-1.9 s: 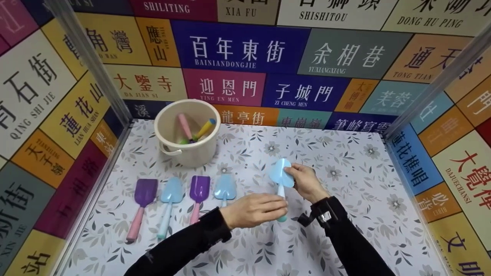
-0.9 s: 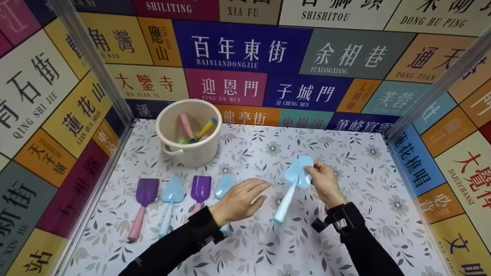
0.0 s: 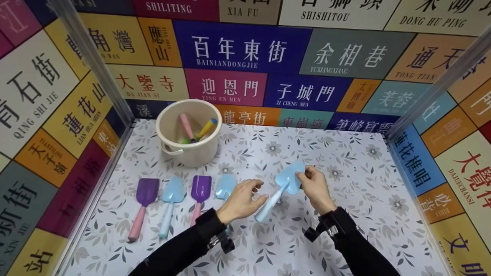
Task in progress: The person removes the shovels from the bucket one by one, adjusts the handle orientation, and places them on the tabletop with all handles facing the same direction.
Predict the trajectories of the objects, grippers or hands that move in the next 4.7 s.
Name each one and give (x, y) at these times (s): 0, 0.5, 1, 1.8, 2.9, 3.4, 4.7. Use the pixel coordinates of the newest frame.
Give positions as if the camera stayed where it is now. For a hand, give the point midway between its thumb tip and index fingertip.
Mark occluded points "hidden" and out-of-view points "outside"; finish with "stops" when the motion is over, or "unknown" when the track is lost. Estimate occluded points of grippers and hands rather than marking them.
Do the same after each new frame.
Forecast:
light blue shovel: (283, 187) (276, 188) (275, 189) (267, 191) (251, 193) (249, 196) (251, 198)
left hand: (270, 187) (277, 193) (277, 196) (270, 196) (257, 199) stops
right hand: (301, 168) (292, 169) (292, 169) (297, 173) (332, 189) stops

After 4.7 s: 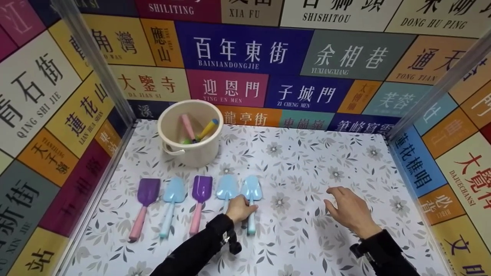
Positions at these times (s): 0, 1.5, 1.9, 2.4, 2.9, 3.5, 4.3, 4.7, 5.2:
green shovel with yellow handle: (202, 136) (202, 136) (202, 136) (202, 136) (202, 136) (218, 123) (219, 126) (212, 123) (212, 113)
left hand: (257, 202) (222, 148) (211, 124) (209, 120) (216, 120) (222, 127) (223, 128) (216, 121) (209, 110)

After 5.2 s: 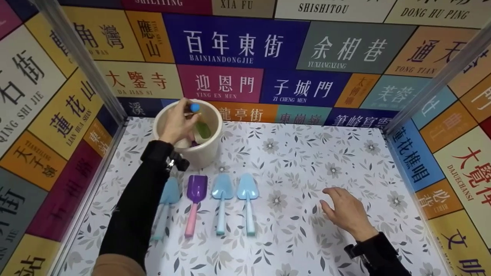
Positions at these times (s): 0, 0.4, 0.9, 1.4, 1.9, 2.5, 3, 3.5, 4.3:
green shovel with yellow handle: (199, 120) (190, 121) (173, 130) (188, 163) (220, 179) (248, 185) (254, 186) (262, 193) (264, 196)
left hand: (201, 108) (186, 110) (153, 130) (164, 161) (199, 174) (224, 178) (230, 178) (244, 183) (253, 199)
right hand: (327, 193) (332, 191) (335, 192) (333, 191) (309, 186) (285, 179) (289, 177) (297, 176) (297, 177)

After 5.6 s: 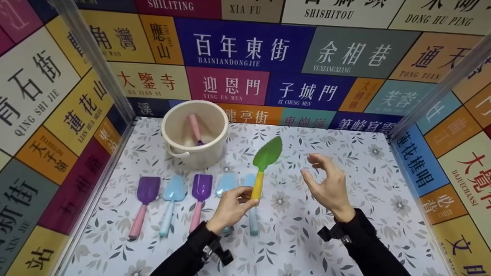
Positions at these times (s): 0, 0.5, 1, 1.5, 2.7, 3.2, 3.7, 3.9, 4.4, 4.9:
green shovel with yellow handle: (261, 171) (268, 174) (273, 177) (276, 174) (296, 187) (294, 191) (282, 202) stops
left hand: (263, 192) (275, 197) (280, 200) (281, 198) (206, 163) (199, 175) (200, 180) (200, 181) (202, 183) (204, 184)
right hand: (311, 159) (280, 174) (277, 178) (280, 175) (300, 187) (297, 193) (286, 202) (285, 204) (285, 202) (286, 200)

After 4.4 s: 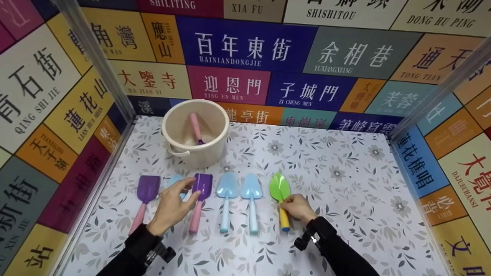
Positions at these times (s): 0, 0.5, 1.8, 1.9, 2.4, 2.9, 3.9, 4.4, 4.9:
left hand: (203, 182) (205, 184) (207, 184) (207, 184) (198, 145) (202, 109) (208, 120) stops
right hand: (285, 202) (286, 200) (329, 191) (330, 191) (332, 191) (329, 191) (326, 192) stops

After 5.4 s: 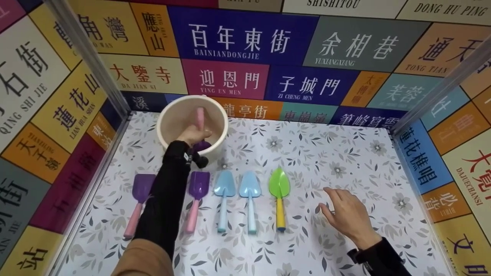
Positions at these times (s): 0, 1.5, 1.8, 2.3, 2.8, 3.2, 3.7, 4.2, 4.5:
purple shovel with pink handle: (201, 132) (202, 124) (198, 119) (187, 119) (183, 147) (187, 164) (193, 170) (220, 175) (235, 180)
left hand: (215, 132) (210, 122) (205, 112) (196, 113) (190, 147) (197, 165) (204, 173) (237, 181) (252, 189)
right hand: (327, 193) (332, 194) (332, 194) (333, 195) (335, 196) (335, 196) (337, 189) (309, 181) (285, 188)

